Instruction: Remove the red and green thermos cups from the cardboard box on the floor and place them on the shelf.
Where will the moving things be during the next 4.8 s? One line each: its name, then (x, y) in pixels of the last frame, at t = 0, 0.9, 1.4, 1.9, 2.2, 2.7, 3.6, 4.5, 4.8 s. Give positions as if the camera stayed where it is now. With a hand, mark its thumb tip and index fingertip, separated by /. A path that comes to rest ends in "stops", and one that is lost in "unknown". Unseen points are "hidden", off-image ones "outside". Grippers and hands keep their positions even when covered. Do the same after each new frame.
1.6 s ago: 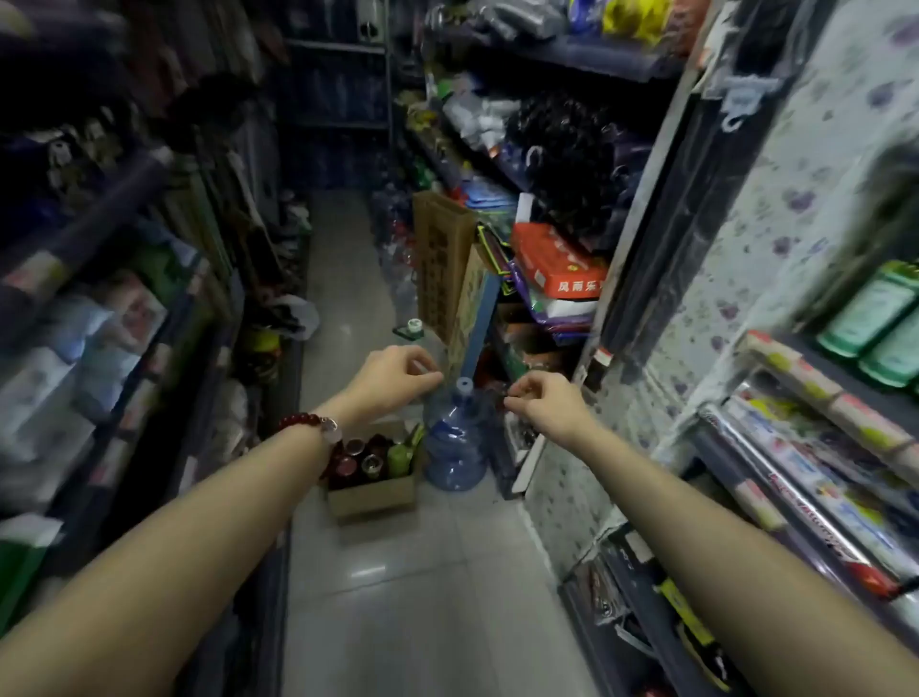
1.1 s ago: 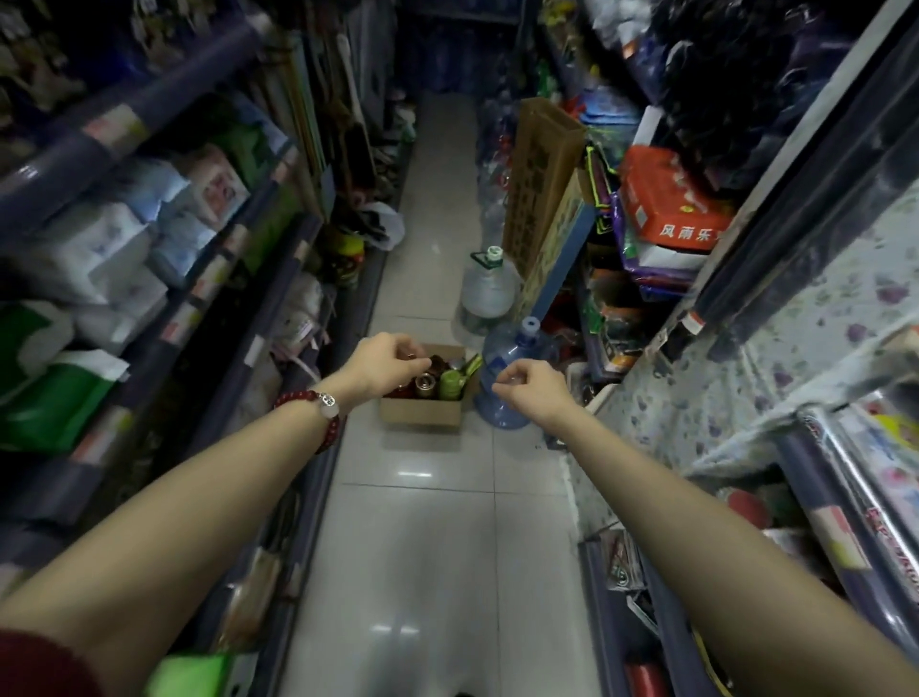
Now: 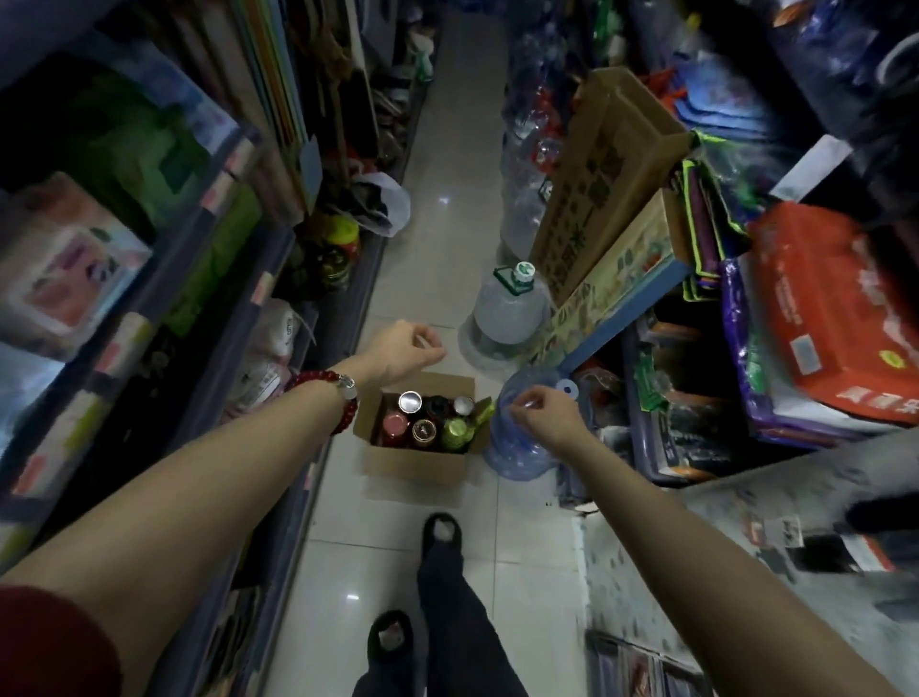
open cardboard box: (422, 431) (422, 431) (422, 431) (425, 429) (426, 431) (415, 422) (485, 371) outside outside
red thermos: (393, 428) (393, 428) (393, 428) (393, 428) (395, 425) (386, 409) (456, 322) outside outside
green sport bottle: (457, 433) (457, 433) (457, 433) (457, 433) (460, 430) (455, 416) (533, 399) outside outside
black thermos: (411, 404) (411, 404) (411, 404) (411, 404) (411, 402) (403, 382) (501, 308) outside outside
gold thermos: (424, 433) (424, 433) (424, 433) (424, 433) (424, 431) (415, 414) (487, 357) outside outside
clear bottle with black and orange lid: (437, 408) (437, 408) (437, 408) (437, 408) (437, 406) (432, 390) (534, 348) outside outside
clear cup with silver lid: (462, 407) (462, 407) (462, 407) (462, 407) (464, 405) (461, 389) (573, 375) outside outside
left hand: (446, 351)/(439, 350) (402, 350)/(396, 350) (383, 398)/(362, 388) (384, 403)/(374, 400) (380, 405)/(374, 407) (365, 384)/(362, 393) (450, 275)/(436, 289) outside outside
right hand: (513, 405)/(513, 407) (481, 380)/(486, 378) (476, 424)/(486, 418) (473, 416)/(481, 417) (476, 420)/(475, 429) (475, 404)/(474, 415) (583, 406)/(573, 425) outside outside

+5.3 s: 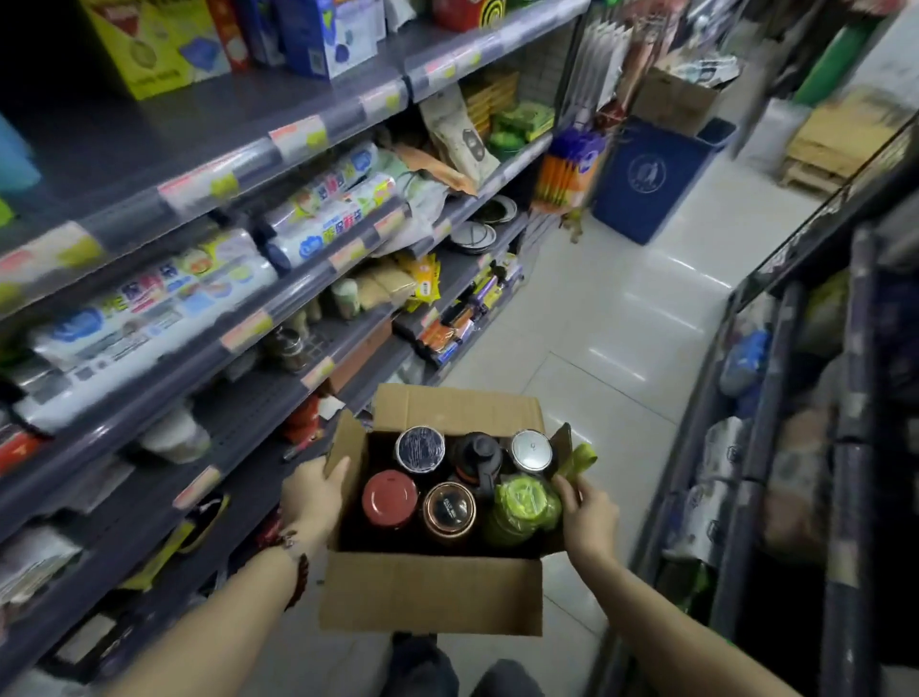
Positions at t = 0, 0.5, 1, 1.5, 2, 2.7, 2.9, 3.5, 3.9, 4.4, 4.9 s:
open cardboard box: (442, 507) (478, 387) (445, 406) (405, 535) outside outside outside outside outside outside outside
red thermos: (391, 500) (436, 391) (423, 438) (407, 594) outside outside outside outside outside outside outside
green sport bottle: (520, 507) (536, 375) (471, 360) (398, 456) (348, 618) outside outside outside stops
black thermos: (421, 451) (449, 348) (394, 396) (347, 575) outside outside outside outside stops
gold thermos: (449, 512) (482, 389) (452, 402) (411, 528) (403, 691) outside outside outside outside stops
clear bottle with black and orange lid: (477, 457) (493, 345) (421, 365) (351, 507) outside outside outside outside stops
clear cup with silver lid: (530, 451) (532, 332) (436, 329) (343, 452) (283, 663) outside outside outside stops
left hand: (344, 459)/(343, 480) (388, 373)/(387, 392) (368, 468)/(389, 477) (361, 679)/(383, 670) outside outside outside outside outside outside outside
right hand: (560, 480)/(553, 491) (559, 348)/(560, 358) (470, 322)/(480, 331) (373, 420)/(394, 419) (295, 600)/(324, 578) outside outside outside outside/(338, 687) outside outside

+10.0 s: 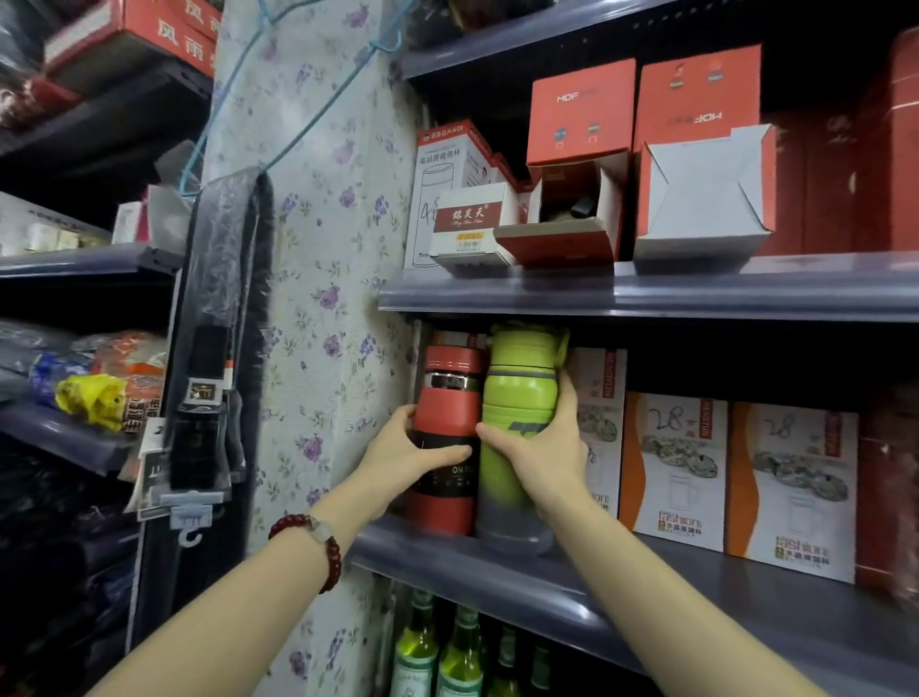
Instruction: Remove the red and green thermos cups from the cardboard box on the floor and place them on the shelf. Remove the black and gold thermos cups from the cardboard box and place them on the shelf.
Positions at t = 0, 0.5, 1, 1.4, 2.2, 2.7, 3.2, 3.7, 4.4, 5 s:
left hand: (475, 454)/(436, 412) (463, 493)/(430, 440) (379, 642)/(382, 613) outside unknown
right hand: (476, 427)/(556, 369) (481, 480)/(559, 410) (487, 622)/(492, 556) outside unknown

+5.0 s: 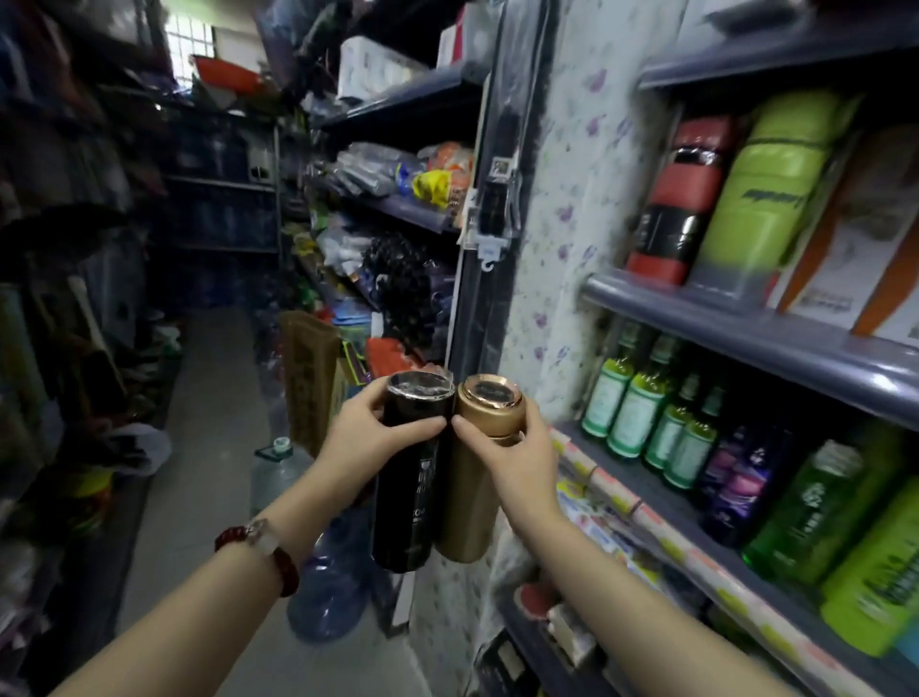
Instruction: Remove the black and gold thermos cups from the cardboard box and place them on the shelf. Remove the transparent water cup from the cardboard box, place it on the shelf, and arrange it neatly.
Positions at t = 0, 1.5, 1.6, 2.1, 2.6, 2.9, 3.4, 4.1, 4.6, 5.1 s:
black thermos: (409, 471) outside outside outside (895, 226) (892, 224) stops
gold thermos: (477, 469) outside outside outside outside outside outside stops
left hand: (444, 429)/(429, 386) outside outside outside outside/(887, 175) outside/(867, 185) (818, 282)/(828, 265) (491, 402)/(495, 402) (243, 650)/(251, 645) outside
right hand: (454, 424)/(488, 395) outside outside outside outside outside outside (534, 437)/(539, 422) (325, 646)/(332, 631) outside

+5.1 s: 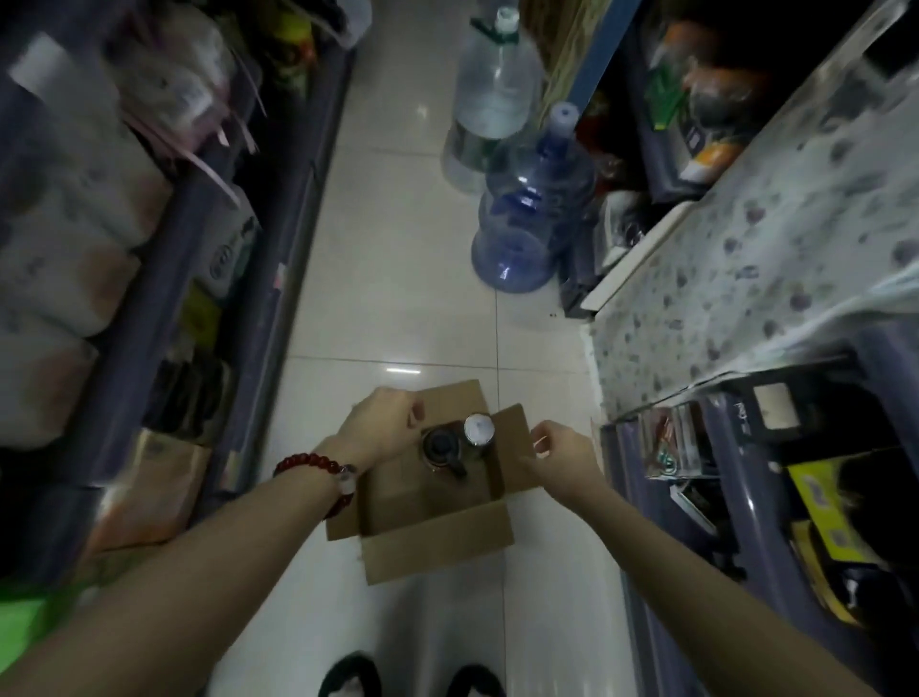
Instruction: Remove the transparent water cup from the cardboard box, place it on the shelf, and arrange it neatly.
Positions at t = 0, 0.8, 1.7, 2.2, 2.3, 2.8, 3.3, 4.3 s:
clear bottle with black and orange lid: (442, 448) (439, 457) (441, 426) hidden hidden hidden hidden hidden
clear cup with silver lid: (478, 433) (471, 439) (498, 410) hidden hidden hidden hidden hidden
left hand: (415, 422)/(421, 414) (457, 476)/(429, 423) (459, 437)/(437, 387) outside unknown
right hand: (524, 443)/(532, 449) (469, 435)/(492, 411) (472, 407)/(517, 372) unknown

